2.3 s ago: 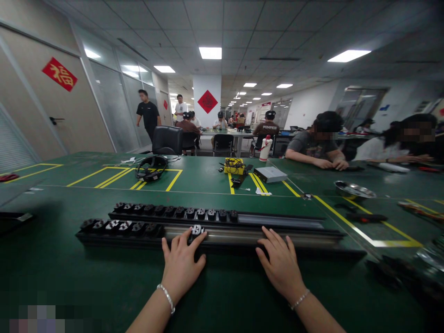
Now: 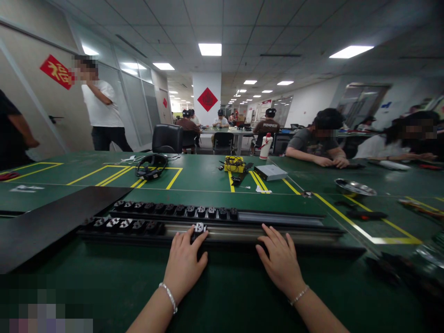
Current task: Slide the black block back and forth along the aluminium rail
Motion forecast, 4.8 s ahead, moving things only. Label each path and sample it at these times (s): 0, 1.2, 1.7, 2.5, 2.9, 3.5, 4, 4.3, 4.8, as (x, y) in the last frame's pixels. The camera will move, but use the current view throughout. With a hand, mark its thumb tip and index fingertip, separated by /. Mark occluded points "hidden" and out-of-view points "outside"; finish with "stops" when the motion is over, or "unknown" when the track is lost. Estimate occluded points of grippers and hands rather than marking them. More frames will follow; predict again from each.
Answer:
right hand: (258, 247)/(258, 241) (258, 247)/(258, 242) (258, 247)/(257, 241) (258, 247)/(258, 241) (258, 247)/(257, 237) (256, 248)/(256, 229) (234, 256)/(231, 233) (224, 255)/(216, 235) (224, 257)/(217, 233)

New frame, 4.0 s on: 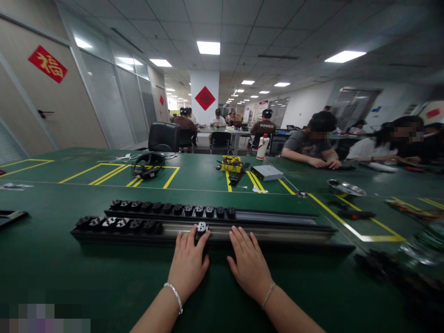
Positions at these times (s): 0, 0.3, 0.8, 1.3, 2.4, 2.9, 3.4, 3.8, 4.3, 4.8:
black sliding block: (202, 228) (205, 229) (205, 228) (207, 228) (210, 229) (211, 228) (211, 229) (214, 229) (218, 230) (220, 229)
left hand: (204, 253)/(209, 232) (205, 253)/(211, 233) (206, 254)/(212, 233) (210, 255)/(214, 233) (213, 256)/(216, 234) (218, 252)/(217, 234) (219, 252)/(218, 233) (219, 251)/(220, 233) (221, 252)/(225, 234) (222, 251)/(226, 234)
right hand: (232, 255)/(229, 232) (222, 253)/(214, 234) (222, 256)/(215, 232) (220, 258)/(218, 233) (220, 255)/(218, 234) (227, 249)/(220, 235) (225, 252)/(221, 238) (228, 250)/(225, 240) (229, 248)/(226, 240) (230, 250)/(226, 233)

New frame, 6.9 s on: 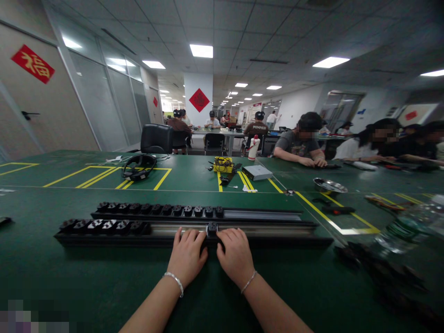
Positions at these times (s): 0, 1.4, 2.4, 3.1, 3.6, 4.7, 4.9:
right hand: (220, 245)/(216, 236) (229, 246)/(220, 235) stops

